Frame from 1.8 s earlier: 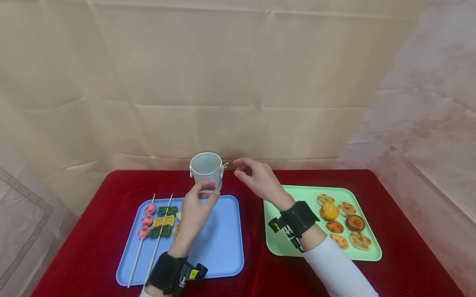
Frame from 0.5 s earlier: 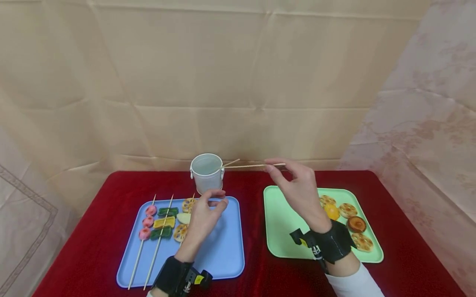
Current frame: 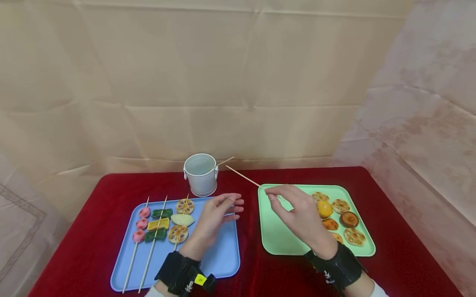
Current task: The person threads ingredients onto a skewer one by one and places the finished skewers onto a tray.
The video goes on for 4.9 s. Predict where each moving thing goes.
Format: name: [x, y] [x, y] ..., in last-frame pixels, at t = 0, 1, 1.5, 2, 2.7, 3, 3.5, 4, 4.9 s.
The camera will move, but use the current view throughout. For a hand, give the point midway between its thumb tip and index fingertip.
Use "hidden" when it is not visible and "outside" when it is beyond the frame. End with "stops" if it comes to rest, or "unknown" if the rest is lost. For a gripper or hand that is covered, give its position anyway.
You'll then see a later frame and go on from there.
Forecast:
wooden skewer: [251, 181] [239, 204] [235, 204] [230, 206] [227, 208] [227, 208] [227, 210] [230, 211] [234, 211]
lotus root slice: [321, 197] [321, 197] [321, 197] [321, 197] [315, 197] [314, 197] [312, 196] [307, 186] [274, 180]
left hand: [238, 197] [242, 204] [239, 208] [232, 210] [229, 213] [228, 214] [228, 214] [231, 216] [232, 220]
right hand: [267, 195] [246, 230] [286, 198] [314, 187] [318, 196] [317, 197] [312, 195] [305, 182] [277, 177]

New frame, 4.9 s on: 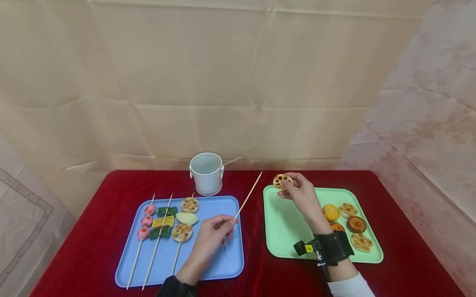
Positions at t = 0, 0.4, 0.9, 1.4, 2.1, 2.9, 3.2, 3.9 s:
lotus root slice: [283, 181] [279, 182] [278, 179] [275, 181] [263, 191] [251, 203] [247, 208] [243, 211]
right hand: [284, 178] [281, 179] [282, 178] [279, 178] [267, 188] [254, 201] [250, 205] [246, 208]

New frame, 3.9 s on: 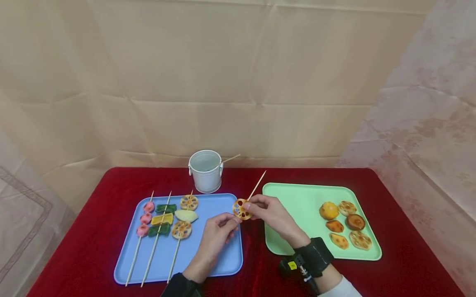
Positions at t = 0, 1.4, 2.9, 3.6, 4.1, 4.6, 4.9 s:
wooden skewer: [241, 210] [229, 213] [230, 215] [232, 215] [233, 217] [237, 220] [240, 222]
lotus root slice: [242, 210] [229, 211] [231, 214] [232, 215] [234, 216] [237, 219] [241, 222]
yellow corn piece: [329, 210] [327, 212] [323, 200] [301, 200] [291, 192] [278, 188] [275, 187]
left hand: [241, 219] [227, 223] [230, 223] [231, 225] [232, 226] [235, 229] [238, 232]
right hand: [245, 206] [323, 200] [320, 203] [298, 191] [290, 186] [282, 182] [278, 182]

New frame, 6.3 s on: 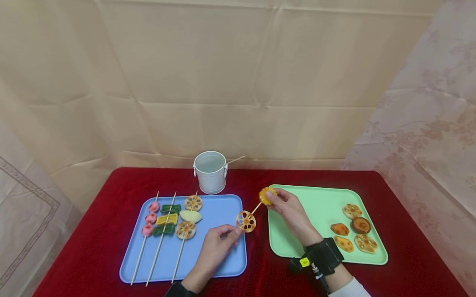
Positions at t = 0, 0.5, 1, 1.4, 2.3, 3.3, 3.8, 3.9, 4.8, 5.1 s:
wooden skewer: [245, 223] [244, 221] [243, 220] [243, 221] [244, 219] [240, 214] stops
lotus root slice: [246, 222] [245, 221] [243, 222] [243, 223] [242, 220] [238, 217] stops
yellow corn piece: [268, 196] [259, 203] [254, 207] [254, 208] [253, 205] [248, 201] stops
orange-brown meat piece: [340, 229] [340, 229] [340, 229] [340, 229] [340, 229] [338, 230] [338, 228] [338, 227] [332, 217] [320, 203]
right hand: [267, 192] [258, 200] [254, 203] [254, 205] [265, 202] [330, 223] [335, 233] [336, 233] [329, 222] [314, 204]

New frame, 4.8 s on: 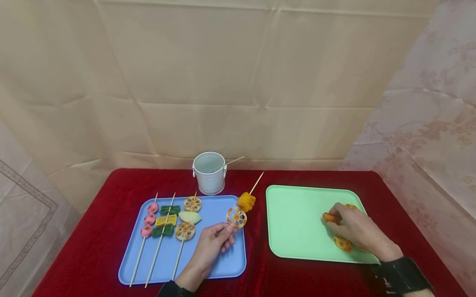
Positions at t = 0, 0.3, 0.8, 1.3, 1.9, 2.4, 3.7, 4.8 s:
wooden skewer: [238, 215] [239, 216] [240, 216] [242, 220] [244, 224] [245, 224] [242, 221] [235, 219]
lotus root slice: [237, 218] [237, 218] [238, 220] [241, 222] [243, 225] [243, 226] [241, 223] [233, 221]
yellow corn piece: [246, 202] [248, 203] [249, 204] [252, 207] [255, 211] [255, 211] [251, 207] [243, 205]
orange-brown meat piece: [331, 218] [320, 204] [289, 188] [278, 184] [279, 181] [278, 182] [260, 194] [251, 192]
left hand: [235, 229] [236, 229] [237, 230] [239, 234] [241, 237] [242, 237] [240, 234] [232, 231]
right hand: [328, 222] [314, 205] [289, 186] [281, 179] [281, 177] [281, 177] [264, 188] [332, 225]

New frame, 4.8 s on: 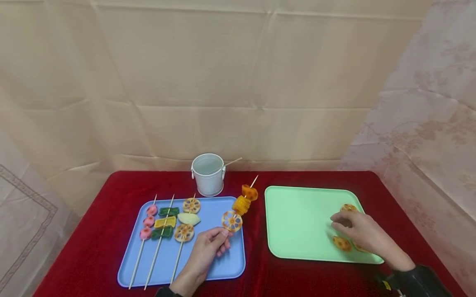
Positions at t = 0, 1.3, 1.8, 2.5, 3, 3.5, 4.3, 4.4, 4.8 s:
golden spotted food piece: [341, 243] [339, 239] [338, 237] [336, 237] [327, 222] [304, 204] [278, 187] [276, 186] [274, 180]
right hand: [331, 225] [335, 243] [332, 236] [334, 239] [324, 223] [297, 203] [276, 180] [276, 179] [277, 174]

